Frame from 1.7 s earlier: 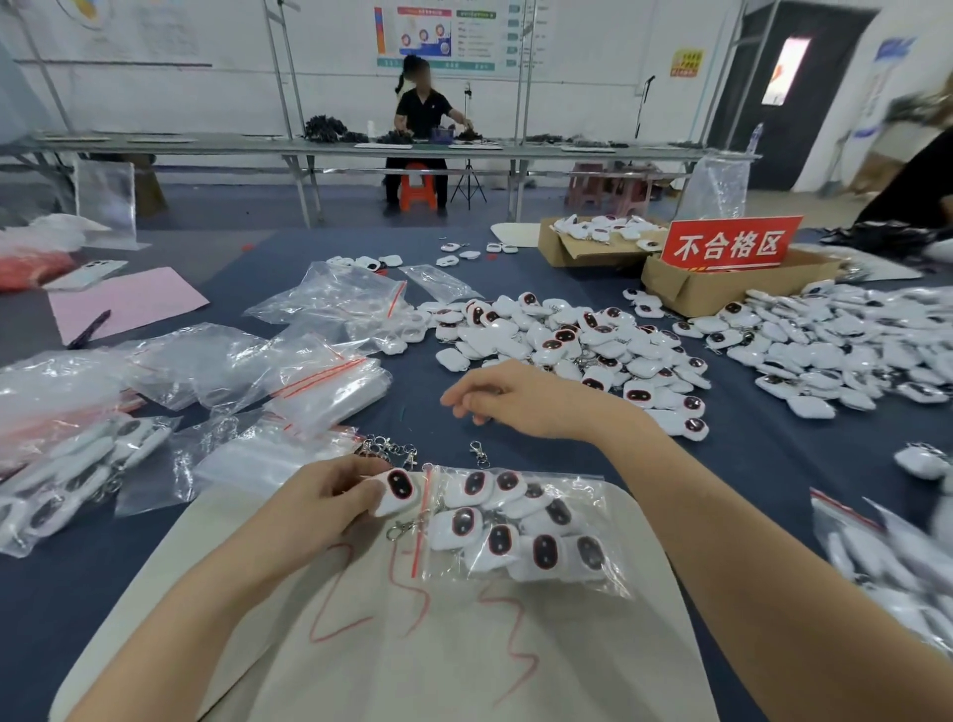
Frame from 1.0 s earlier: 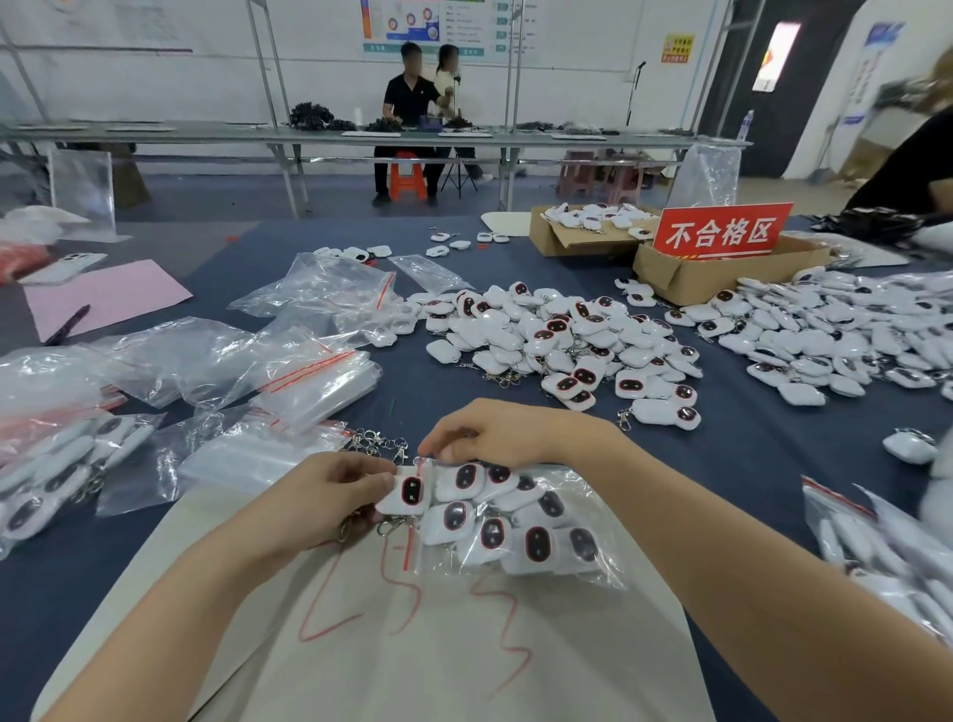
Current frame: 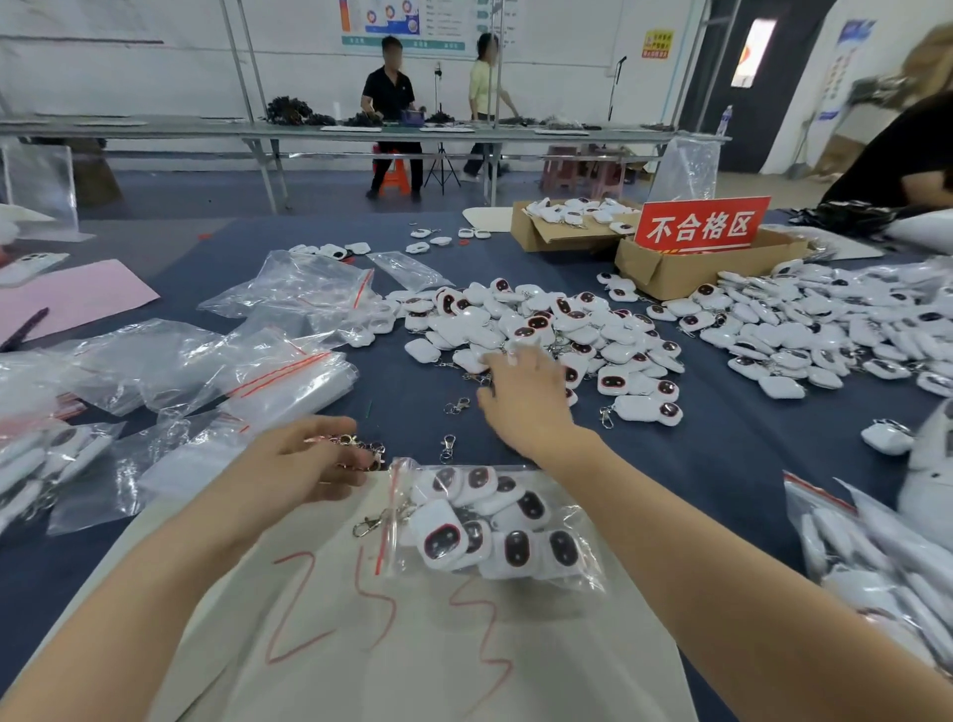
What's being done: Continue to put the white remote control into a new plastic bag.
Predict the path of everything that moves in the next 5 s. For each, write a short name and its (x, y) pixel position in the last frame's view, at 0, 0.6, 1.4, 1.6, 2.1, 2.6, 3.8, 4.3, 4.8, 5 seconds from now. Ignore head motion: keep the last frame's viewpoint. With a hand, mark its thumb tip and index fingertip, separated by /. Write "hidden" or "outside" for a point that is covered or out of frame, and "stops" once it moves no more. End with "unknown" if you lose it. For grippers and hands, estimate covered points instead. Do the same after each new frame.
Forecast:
white keychain remote control: (514, 382) (479, 381) (445, 387) (445, 387) (447, 387) (449, 392) (440, 393) (435, 394) (441, 385) (440, 384)
left hand: (343, 446)/(362, 424) (412, 386)/(428, 378) (446, 393)/(448, 401) (446, 394)/(445, 403) (446, 397)/(455, 400) (452, 412)/(455, 398) (440, 411)/(442, 395) (447, 409)/(441, 396) (432, 377)/(457, 395) (434, 381)/(449, 387)
right hand: (483, 387)/(486, 358) (458, 399)/(463, 340) (450, 398)/(444, 368) (453, 400)/(444, 375) (455, 395)/(446, 377) (456, 394)/(446, 376) (444, 411)/(441, 390) (442, 410)/(436, 388) (461, 374)/(456, 417) (458, 374)/(448, 415)

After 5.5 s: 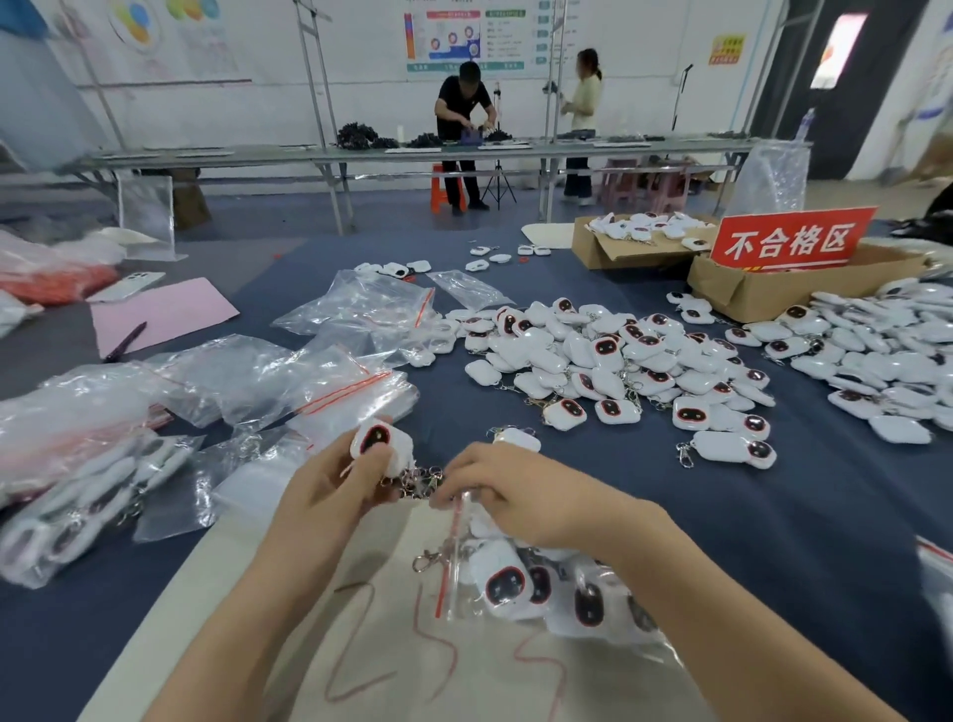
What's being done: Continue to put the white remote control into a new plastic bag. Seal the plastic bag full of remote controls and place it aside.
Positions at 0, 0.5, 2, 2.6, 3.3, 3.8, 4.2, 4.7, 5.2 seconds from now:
clear zip bag filled with white remotes: (548, 584) (550, 578) (506, 455) (502, 478) (499, 485) (498, 487) (499, 489) stops
white keychain remote control: (381, 445) (467, 520) hidden hidden hidden hidden hidden hidden hidden
left hand: (390, 445)/(402, 440) (453, 511)/(467, 519) (411, 356)/(433, 364) (452, 405)/(461, 401) (446, 410)/(459, 422) (434, 408)/(457, 422) (447, 408)/(461, 424) stops
right hand: (492, 487)/(432, 507) (483, 478)/(458, 509) (563, 325)/(555, 334) (534, 379)/(521, 407) (520, 397)/(507, 415) (525, 396)/(509, 412) (527, 398)/(510, 414) (530, 396)/(515, 413) (535, 396)/(518, 415)

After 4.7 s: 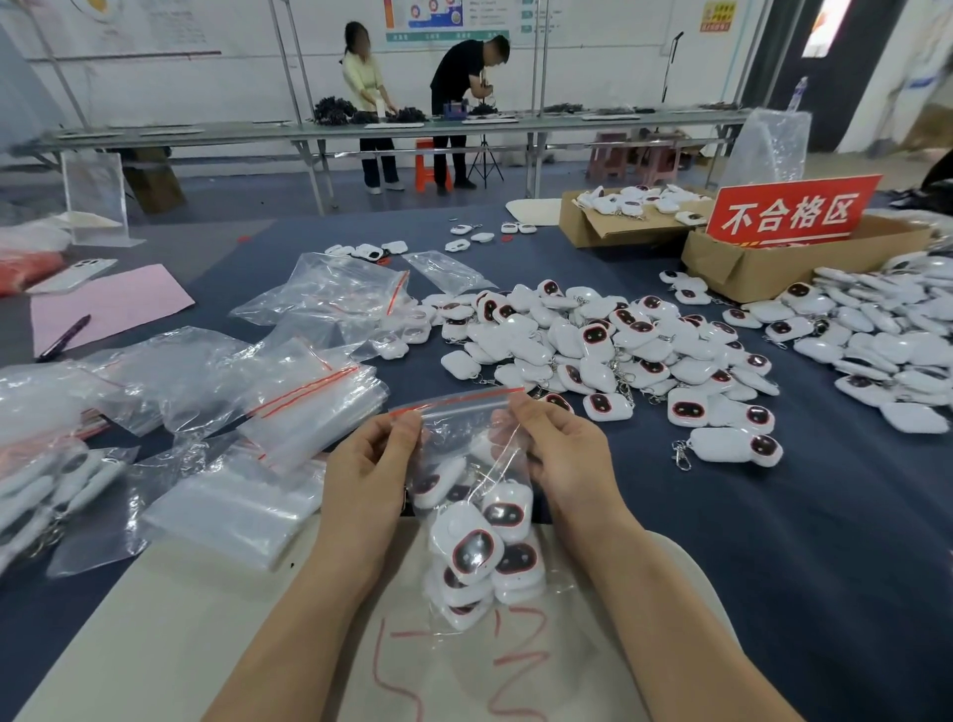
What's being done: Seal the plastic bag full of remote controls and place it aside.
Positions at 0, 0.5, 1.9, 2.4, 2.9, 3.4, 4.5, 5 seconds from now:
clear zip bag filled with white remotes: (475, 509) (475, 511) (477, 524) (478, 522) (477, 528) stops
left hand: (411, 412)/(429, 416) (413, 412)/(430, 420) (451, 434)/(458, 432) (443, 429)/(449, 427) (445, 433)/(454, 429) (449, 432)/(457, 431) (442, 427)/(456, 437) (438, 429)/(449, 435)
right hand: (509, 395)/(492, 414) (515, 394)/(495, 416) (480, 418)/(471, 434) (484, 412)/(475, 419) (466, 422)/(456, 440) stops

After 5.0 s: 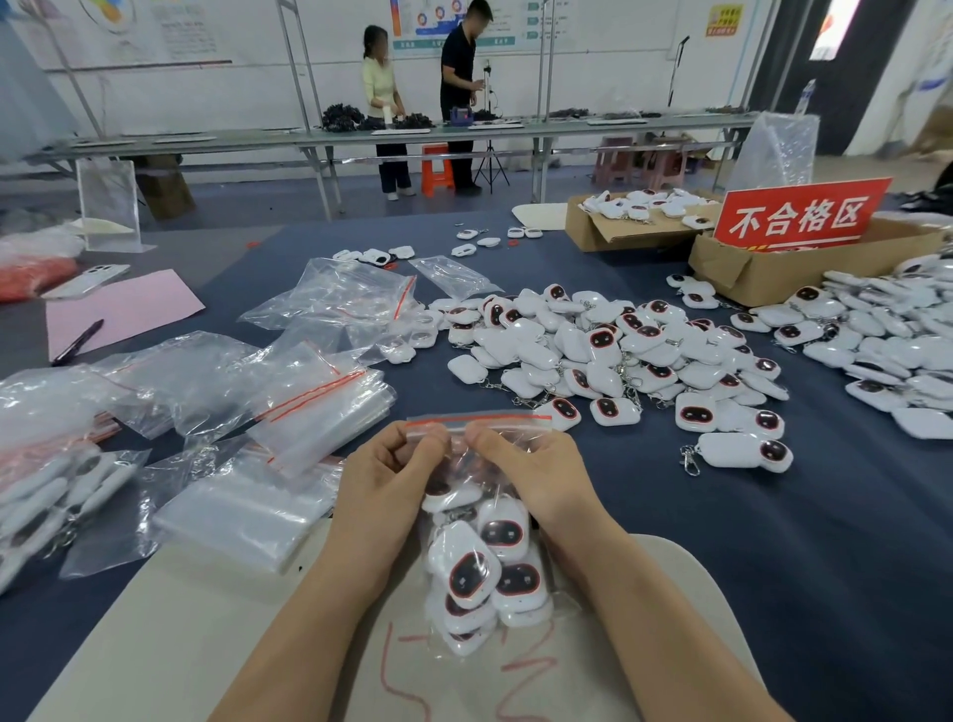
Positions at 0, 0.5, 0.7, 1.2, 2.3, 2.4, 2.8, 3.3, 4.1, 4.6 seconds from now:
clear zip bag filled with white remotes: (482, 536) (482, 531) (482, 529) (480, 534) (466, 523) (462, 517) (377, 480) (246, 456) outside outside
white keychain remote control: hidden hidden hidden hidden hidden hidden hidden (473, 468) (475, 463) (501, 454)
left hand: (445, 433)/(457, 439) (413, 423)/(450, 434) (417, 416)/(452, 436) (423, 430)/(450, 432) (402, 431)/(422, 438) (406, 438)/(416, 437) (381, 366)/(381, 398) (257, 330)/(266, 366) (64, 410)/(3, 375) (309, 410)/(306, 382)
right hand: (470, 429)/(461, 445) (473, 423)/(461, 438) (474, 422)/(460, 443) (475, 427)/(467, 444) (510, 399)/(494, 423) (505, 385)/(488, 405) (420, 314)/(419, 366) (399, 300)/(392, 307) (482, 454)/(473, 426) (509, 452)/(494, 422)

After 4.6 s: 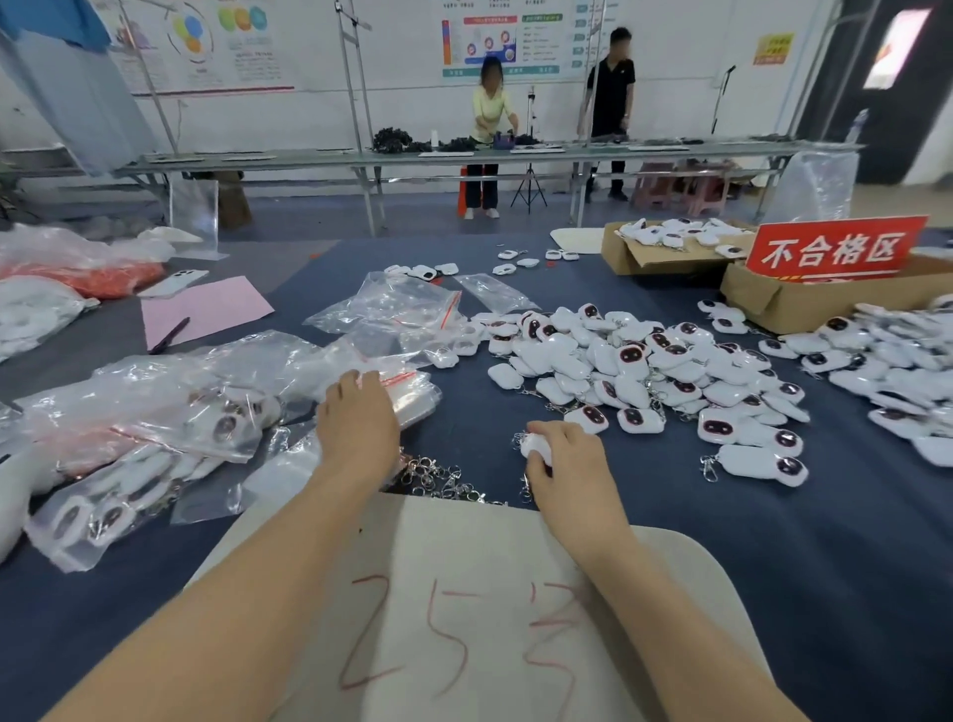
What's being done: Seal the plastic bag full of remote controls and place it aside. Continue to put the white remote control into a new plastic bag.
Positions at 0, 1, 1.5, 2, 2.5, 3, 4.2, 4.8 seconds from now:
empty clear zip bag with red strip: (399, 387) (382, 377) (465, 247) (595, 403) (687, 541) (665, 538) (654, 530) (654, 531)
left hand: (368, 402)/(366, 379) (384, 350)/(362, 368) (426, 223)/(431, 207) (514, 413)/(517, 446) (570, 513)/(539, 541) (537, 497)/(529, 530) (559, 507)/(559, 522) (572, 522)/(566, 519)
right hand: (542, 450)/(529, 423) (559, 445)/(542, 419) (580, 401)/(575, 376) (678, 384)/(666, 398) (553, 469)/(557, 436) (578, 475)/(560, 450) (594, 463)/(565, 434) (579, 475)/(544, 453)

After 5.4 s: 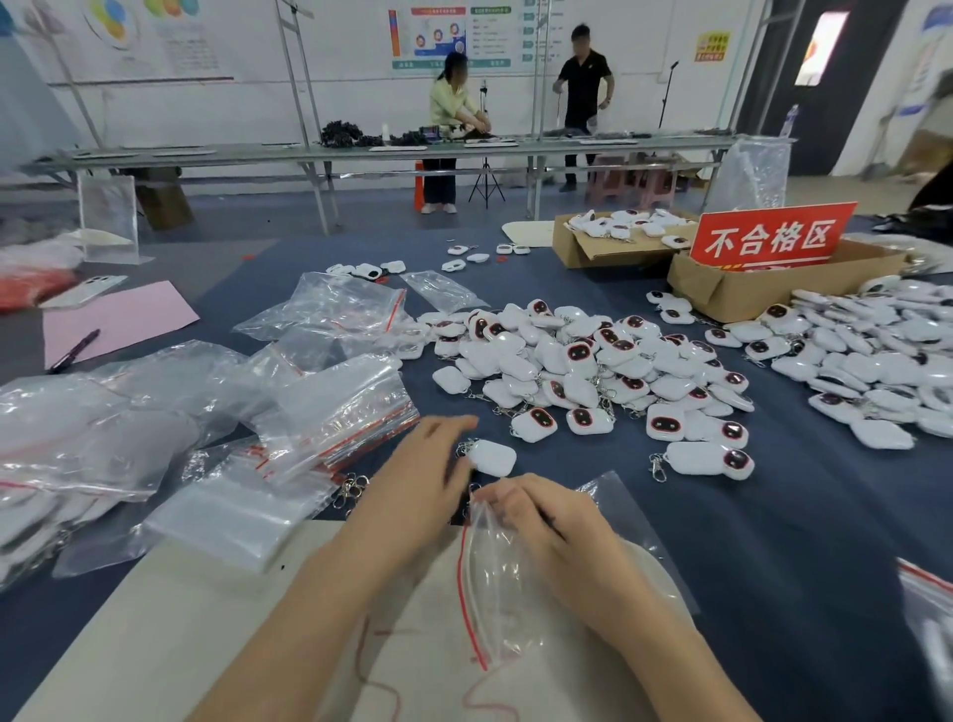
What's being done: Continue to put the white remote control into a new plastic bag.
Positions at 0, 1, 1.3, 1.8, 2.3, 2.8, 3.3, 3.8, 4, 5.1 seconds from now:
white keychain remote control: (491, 457) (426, 442) (428, 448) (440, 448) (441, 451) (441, 440) (431, 455) (439, 439) (447, 439) (455, 440)
empty clear zip bag with red strip: (558, 573) (557, 535) stops
left hand: (464, 459)/(477, 419) (422, 428)/(447, 438) (431, 431)/(451, 434) (425, 435)/(449, 434) (452, 461)/(468, 443) (449, 452)/(446, 433) (451, 457)/(443, 443) (441, 454)/(445, 426) (435, 437)/(451, 427) (450, 449)/(451, 430)
right hand: (503, 486)/(473, 493) (532, 446)/(508, 438) (454, 425)/(443, 413) (451, 448)/(446, 429) (454, 445)/(451, 426) (462, 445)/(456, 420) (458, 460)/(445, 441) (458, 452)/(456, 435) (464, 447)/(462, 434) (462, 444)/(465, 431)

